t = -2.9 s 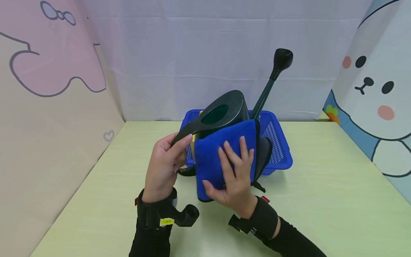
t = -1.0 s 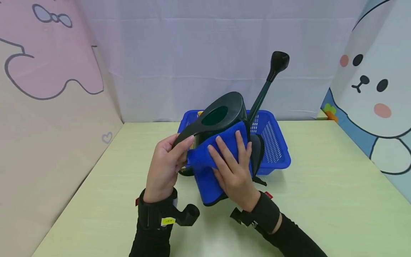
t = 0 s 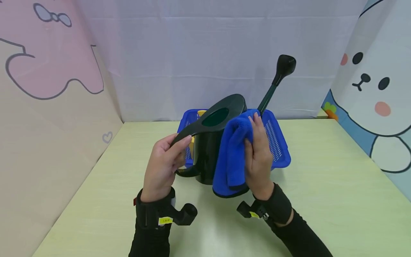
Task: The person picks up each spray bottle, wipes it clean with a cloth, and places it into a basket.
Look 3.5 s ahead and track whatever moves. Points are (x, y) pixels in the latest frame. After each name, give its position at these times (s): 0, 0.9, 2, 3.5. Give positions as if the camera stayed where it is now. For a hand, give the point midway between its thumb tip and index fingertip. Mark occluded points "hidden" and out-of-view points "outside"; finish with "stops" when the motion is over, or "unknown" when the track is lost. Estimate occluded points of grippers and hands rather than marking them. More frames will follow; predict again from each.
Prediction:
blue cloth: hidden (219, 157) (221, 161) (228, 159)

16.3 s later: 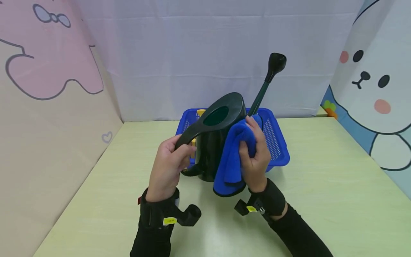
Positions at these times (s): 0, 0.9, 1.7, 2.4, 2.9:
blue cloth: (234, 154) (232, 156) (231, 156) (226, 162) (241, 154)
right hand: (244, 132) (232, 143) (232, 146) (230, 149) (255, 126)

